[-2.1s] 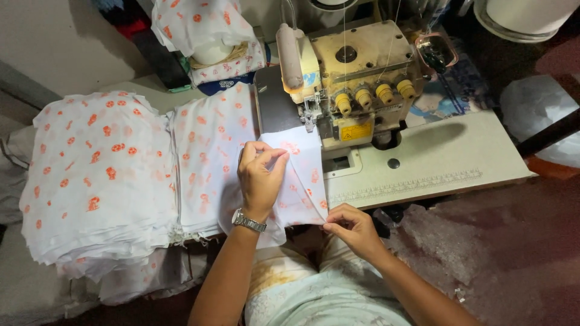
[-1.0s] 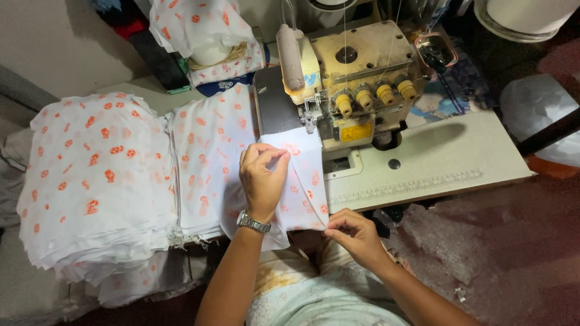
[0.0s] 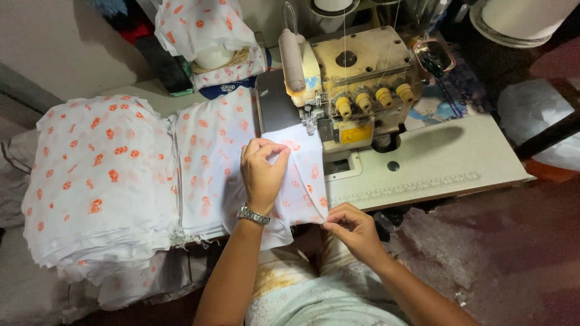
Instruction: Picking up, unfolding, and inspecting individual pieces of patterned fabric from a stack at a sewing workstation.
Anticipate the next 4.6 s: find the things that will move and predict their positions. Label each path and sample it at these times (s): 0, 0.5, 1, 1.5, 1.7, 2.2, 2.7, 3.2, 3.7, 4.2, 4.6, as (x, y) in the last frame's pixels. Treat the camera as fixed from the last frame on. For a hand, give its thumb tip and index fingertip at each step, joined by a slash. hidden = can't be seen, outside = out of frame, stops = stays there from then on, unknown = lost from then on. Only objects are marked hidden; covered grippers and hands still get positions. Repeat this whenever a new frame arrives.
white fabric piece with orange print: (294, 181) (294, 175) (292, 160) (290, 149) (290, 147) (288, 138) (284, 128) (282, 126) (278, 129) (275, 129) (268, 138)
left hand: (288, 151)/(284, 151) (287, 143)/(280, 146) (292, 149)/(285, 137) (290, 148)/(281, 134) (287, 147)/(280, 134) (284, 138)/(277, 123) (280, 129)/(273, 116) (275, 121)/(265, 111) (270, 115)/(262, 118) (263, 109)/(257, 113) (250, 117)/(246, 115)
right hand: (324, 225)/(325, 223) (322, 213)/(324, 211) (319, 201)/(322, 198) (318, 186)/(322, 182) (318, 180)/(321, 176) (316, 164)/(319, 161) (316, 152)/(316, 147) (316, 147)/(313, 137) (317, 182)/(316, 171) (319, 199)/(317, 194) (316, 195)/(313, 189)

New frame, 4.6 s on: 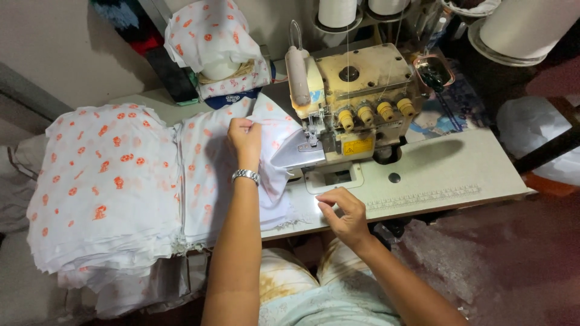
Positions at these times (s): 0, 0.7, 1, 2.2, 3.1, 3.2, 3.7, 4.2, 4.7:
white fabric piece with orange print: (272, 147) (289, 198) (318, 191) (301, 252) (280, 234) (279, 225) (293, 215) (293, 208) (296, 207)
left hand: (254, 126)/(251, 125) (267, 197)/(268, 189) (302, 207)/(297, 201) (286, 232)/(308, 214) (207, 197)/(207, 176) (212, 185)/(212, 166) (311, 170)/(312, 154) (313, 158)/(315, 153) (313, 154)/(314, 154)
right hand: (318, 204)/(315, 198) (304, 185)/(302, 168) (335, 154)/(334, 151) (300, 226)/(294, 197) (323, 161)/(326, 156) (319, 160)/(320, 156) (305, 164)/(308, 157) (316, 176)/(329, 169) (317, 169)/(326, 163)

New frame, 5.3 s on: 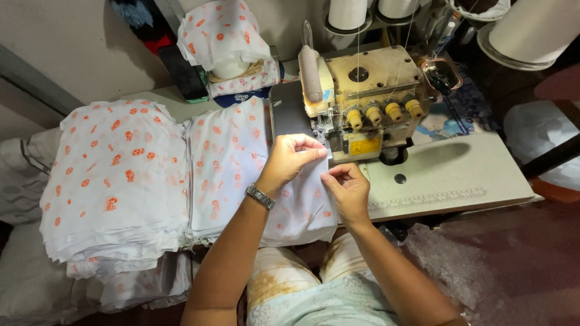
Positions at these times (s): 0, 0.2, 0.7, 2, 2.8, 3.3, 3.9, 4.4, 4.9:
left hand: (324, 154)/(323, 147) (319, 142)/(318, 137) (309, 131)/(306, 128) (292, 135)/(288, 135) (304, 137)/(302, 137) (313, 142)/(312, 139) (308, 138)/(308, 133) (320, 150)/(319, 147) (321, 163)/(320, 157)
right hand: (321, 173)/(331, 170) (319, 179)/(329, 175) (317, 189)/(323, 186) (325, 196)/(329, 193) (328, 208)/(335, 195) (329, 206)/(338, 186) (326, 201)/(335, 188) (331, 219)/(338, 208) (332, 222)/(338, 213)

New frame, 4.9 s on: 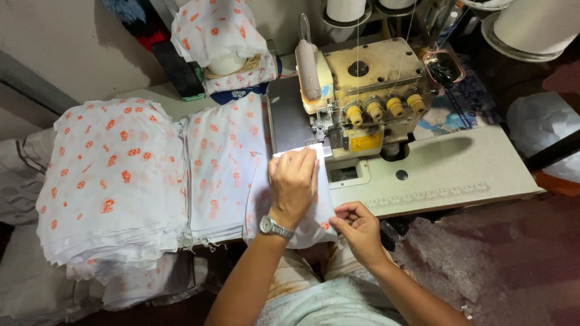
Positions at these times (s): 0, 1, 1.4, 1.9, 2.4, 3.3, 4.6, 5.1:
white fabric piece with orange print: (299, 201) (294, 193) (301, 193) (289, 202) (284, 198) (280, 204) (285, 192) (281, 186)
left hand: (318, 160)/(317, 154) (319, 158)/(317, 145) (289, 174)/(282, 158) (238, 210)/(233, 211) (304, 256)/(292, 245) (286, 258)/(288, 255) (266, 203)/(267, 204) (262, 206)/(263, 208)
right hand: (330, 219)/(337, 210) (334, 206)/(341, 197) (328, 218)/(329, 211) (329, 239)/(321, 238) (321, 246)/(314, 243) (332, 235)/(324, 229) (284, 220)/(288, 208) (269, 213)/(271, 213)

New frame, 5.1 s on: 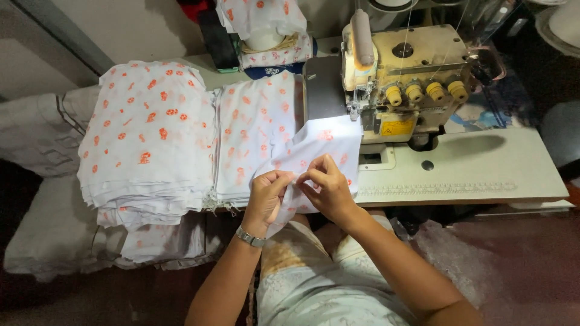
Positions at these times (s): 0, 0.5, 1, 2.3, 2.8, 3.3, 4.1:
white fabric piece with orange print: (313, 158) (312, 158) (312, 157) (326, 166) (333, 164) stops
left hand: (290, 177)/(291, 179) (294, 177)/(294, 172) (301, 182)/(299, 174) (296, 151)/(295, 150) (345, 150)/(342, 150) (338, 149)/(336, 150) (337, 134)/(333, 136)
right hand: (299, 182)/(301, 182) (301, 174)/(301, 172) (300, 175)/(303, 174) (358, 205)/(356, 201) (355, 209)/(358, 205) (355, 208)/(356, 206) (360, 211)/(361, 209)

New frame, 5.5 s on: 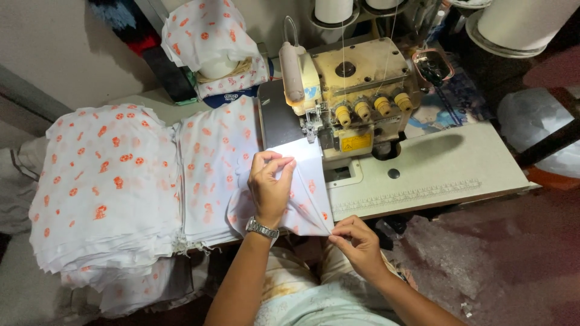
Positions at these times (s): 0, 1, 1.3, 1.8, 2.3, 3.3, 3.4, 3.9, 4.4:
white fabric piece with orange print: (297, 190) (298, 190) (298, 185) (295, 177) (294, 165) (287, 147) (286, 146) (281, 135) (276, 130)
left hand: (291, 161)/(291, 160) (292, 161)/(293, 160) (291, 157)/(291, 156) (289, 147)/(281, 146) (287, 143)/(285, 144) (284, 146)/(277, 133) (283, 145)/(276, 132) (280, 137)/(270, 125) (275, 131)/(263, 122)
right hand: (331, 237)/(330, 235) (330, 237)/(329, 236) (328, 231)/(328, 230) (325, 218)/(325, 214) (320, 204)/(322, 201) (317, 173)/(319, 169) (316, 169)/(319, 166) (316, 158)/(316, 154) (315, 155)/(314, 145)

